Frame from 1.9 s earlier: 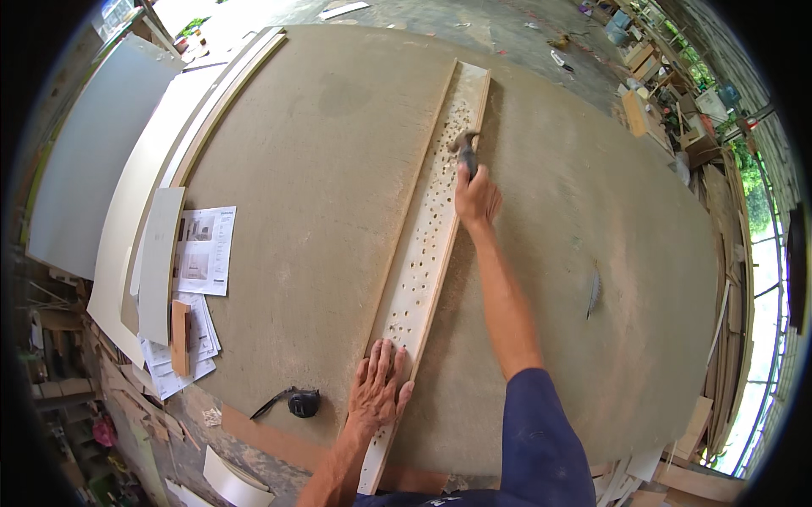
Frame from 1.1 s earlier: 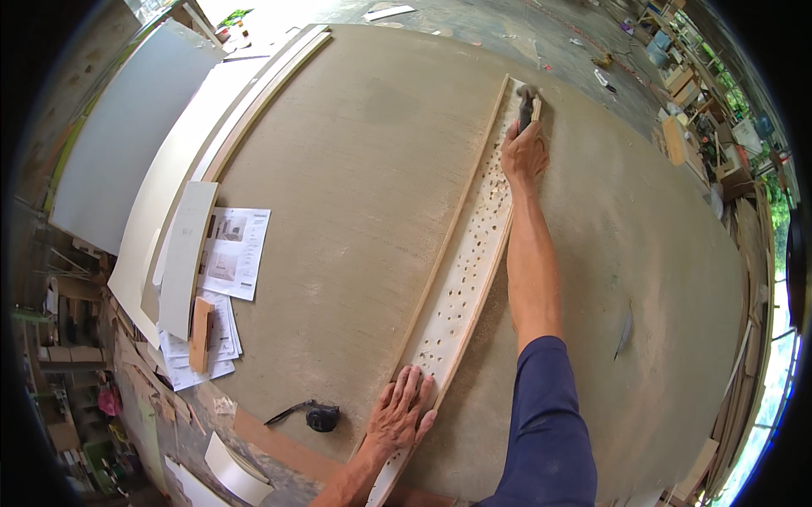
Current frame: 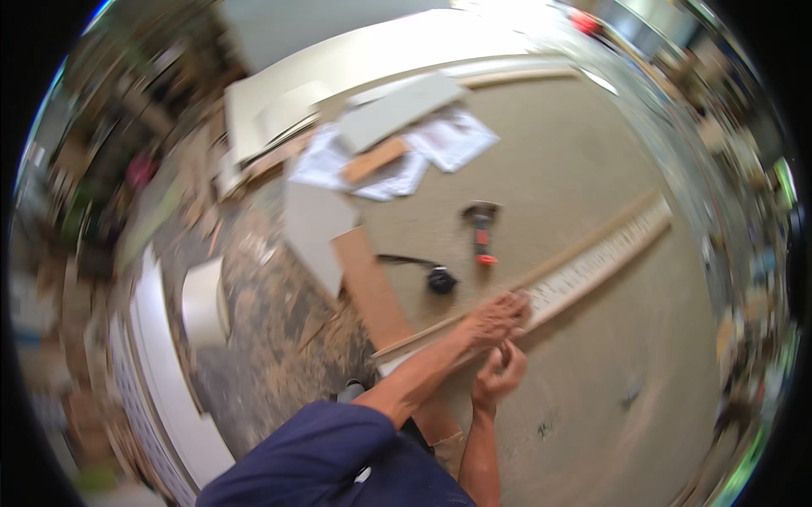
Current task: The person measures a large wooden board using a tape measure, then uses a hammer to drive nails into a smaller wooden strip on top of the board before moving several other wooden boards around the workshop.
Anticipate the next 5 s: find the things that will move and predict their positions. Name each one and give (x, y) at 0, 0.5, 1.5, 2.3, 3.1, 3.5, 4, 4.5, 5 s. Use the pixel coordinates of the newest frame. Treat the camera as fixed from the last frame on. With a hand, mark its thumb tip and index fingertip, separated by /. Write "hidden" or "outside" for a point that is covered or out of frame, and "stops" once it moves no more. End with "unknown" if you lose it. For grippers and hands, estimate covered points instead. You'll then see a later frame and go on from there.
square white board: (203, 450) (203, 450) (203, 450) (203, 450) (206, 457) (184, 460) (170, 415) (205, 348) (232, 296)
left hand: (517, 332)/(525, 309) (372, 365)/(377, 362) (297, 474)/(306, 477) (267, 483)/(273, 497) (263, 492)/(267, 500) (267, 497)/(275, 499) (262, 501)/(267, 504) (239, 443)/(242, 445) (201, 350)/(204, 354)
right hand: (495, 351)/(504, 343) (383, 400)/(377, 398) (274, 421)/(279, 418) (251, 445)/(255, 444) (227, 463)/(231, 458) (188, 460)/(190, 458) (182, 420)/(188, 420) (222, 336)/(233, 328) (267, 294)/(275, 286)

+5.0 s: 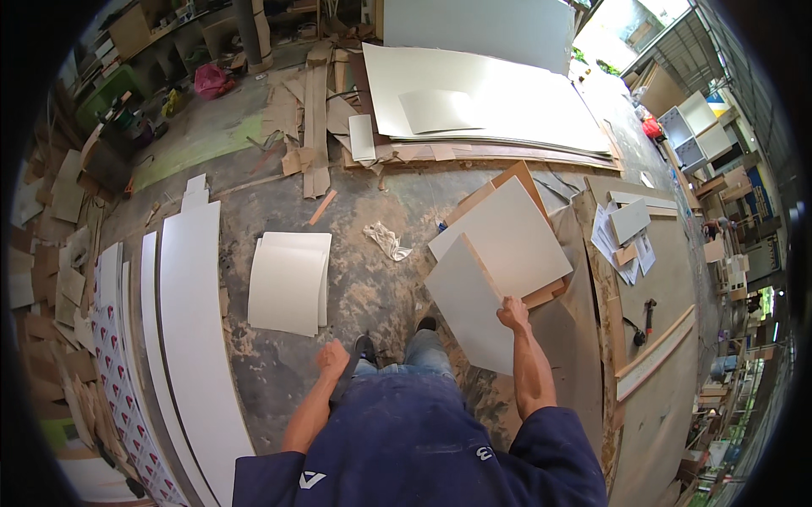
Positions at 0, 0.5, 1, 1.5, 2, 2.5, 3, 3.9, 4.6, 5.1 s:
square white board: (472, 304) (483, 261) (485, 251) (497, 254) stops
left hand: (337, 346)/(335, 351) (343, 310)/(339, 311) (387, 292)/(380, 290) (374, 354)/(366, 356) (366, 377)/(361, 378) (352, 461)/(356, 457) (319, 486)/(322, 483) outside outside outside
right hand: (501, 310)/(504, 303) (508, 273)/(512, 270) (520, 252)/(523, 249) (532, 245)/(536, 240) (430, 274)/(428, 275) (352, 328)/(354, 326) (277, 380)/(281, 377) outside outside outside

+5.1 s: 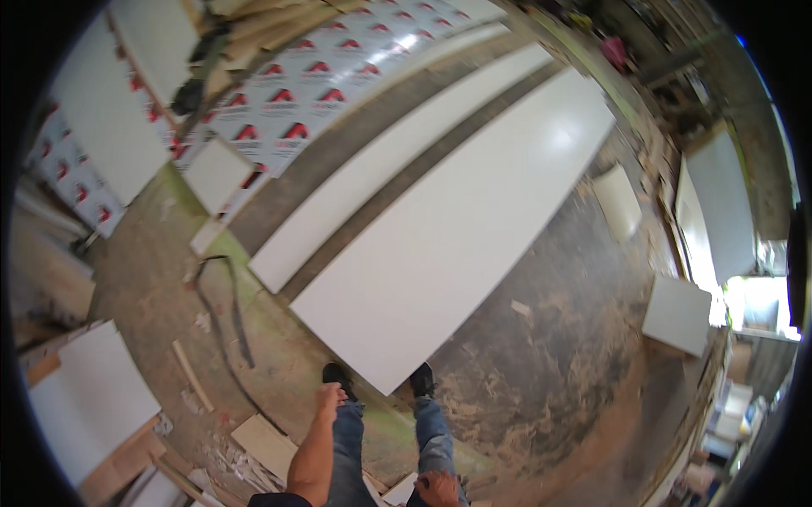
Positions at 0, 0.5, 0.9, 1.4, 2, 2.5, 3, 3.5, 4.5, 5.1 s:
long wide white board: (467, 218) (456, 243) (453, 241) (553, 228) (745, 375) hidden hidden hidden hidden hidden
left hand: (339, 383)/(341, 385) (331, 342)/(329, 348) (332, 350)/(333, 352) (363, 406)/(361, 400) outside unknown
right hand: (423, 481)/(428, 478) outside (377, 504)/outside (431, 477)/(417, 470) (662, 472)/(673, 458) unknown

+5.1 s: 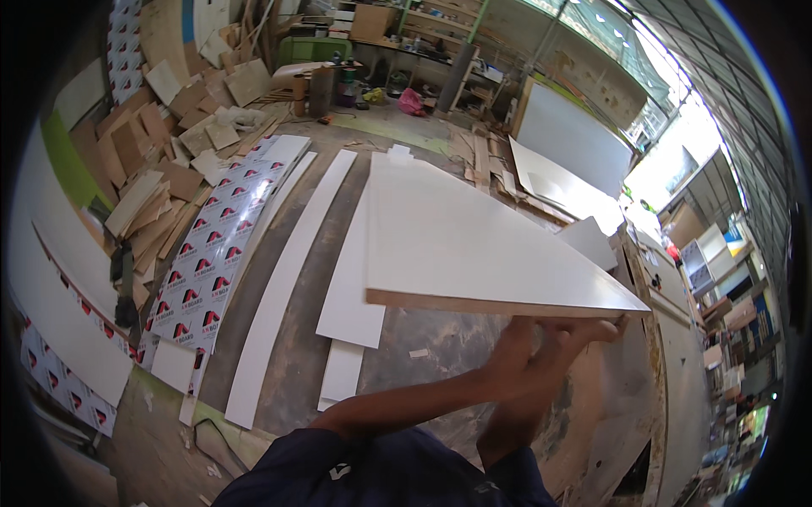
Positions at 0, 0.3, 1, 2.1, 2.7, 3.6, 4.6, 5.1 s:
long wide white board: (463, 231) (463, 256) (384, 264) (375, 203) (376, 207) (497, 220) (588, 358) (604, 380)
left hand: (562, 340)/(555, 322) (466, 358)/(460, 344) (258, 396)/(263, 387) (209, 309)/(203, 340) (259, 240)/(251, 261) (378, 236)/(371, 246) (495, 301)/(480, 306) (506, 299)/(489, 304)

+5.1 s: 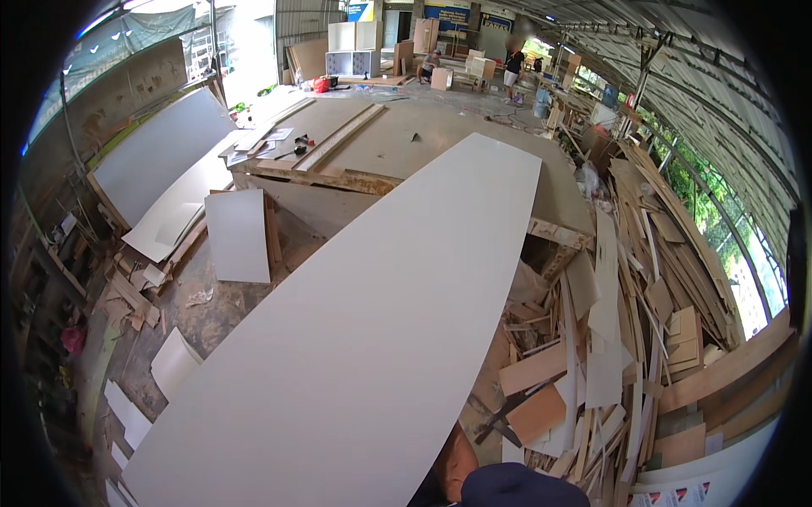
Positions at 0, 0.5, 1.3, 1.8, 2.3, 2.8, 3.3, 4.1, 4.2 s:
long wide white board: (368, 317) (397, 290) (449, 275) (490, 222) (501, 201) (500, 178) (486, 180) stops
left hand: (225, 480)/(233, 482) (224, 473)/(231, 476) (311, 437)/(320, 433) (395, 365)/(403, 364) (433, 320)/(429, 333) (456, 274)/(453, 290) (416, 267)/(416, 269) (388, 266)/(380, 266) (389, 266)/(380, 266)
right hand: (441, 411)/(433, 414) (510, 356)/(503, 355) (484, 412)/(462, 418) (501, 362)/(494, 364) (531, 300)/(525, 326) (536, 256)/(533, 278) (542, 252)/(537, 266) (553, 239)/(550, 244) (553, 239)/(550, 244)

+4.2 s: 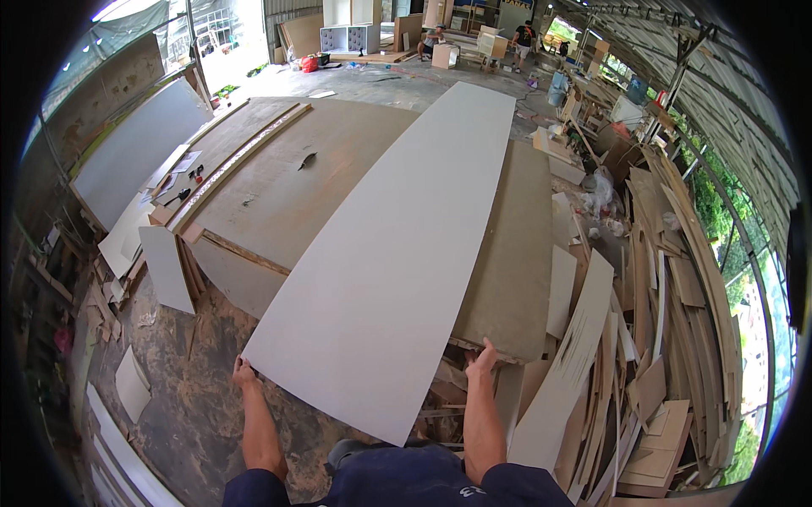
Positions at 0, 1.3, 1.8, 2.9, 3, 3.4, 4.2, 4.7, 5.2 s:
long wide white board: (406, 234) (393, 246) (398, 247) (410, 258) (409, 247) (385, 218) (390, 192) (404, 220) (418, 250)
left hand: (243, 357)/(239, 352) (282, 368)/(286, 369) (343, 392)/(352, 391) (206, 417)/(209, 419) (200, 430)/(203, 431) (205, 444)/(209, 449) (181, 327)/(183, 331) (204, 306)/(204, 312) (271, 354)/(279, 342)
right hand: (485, 338)/(483, 340) (458, 339)/(445, 334) (448, 337)/(442, 343) (327, 355)/(347, 347) (307, 340)/(327, 330) (299, 346)/(313, 330) (298, 365)/(316, 357) (326, 357)/(327, 361) (415, 423)/(440, 429)

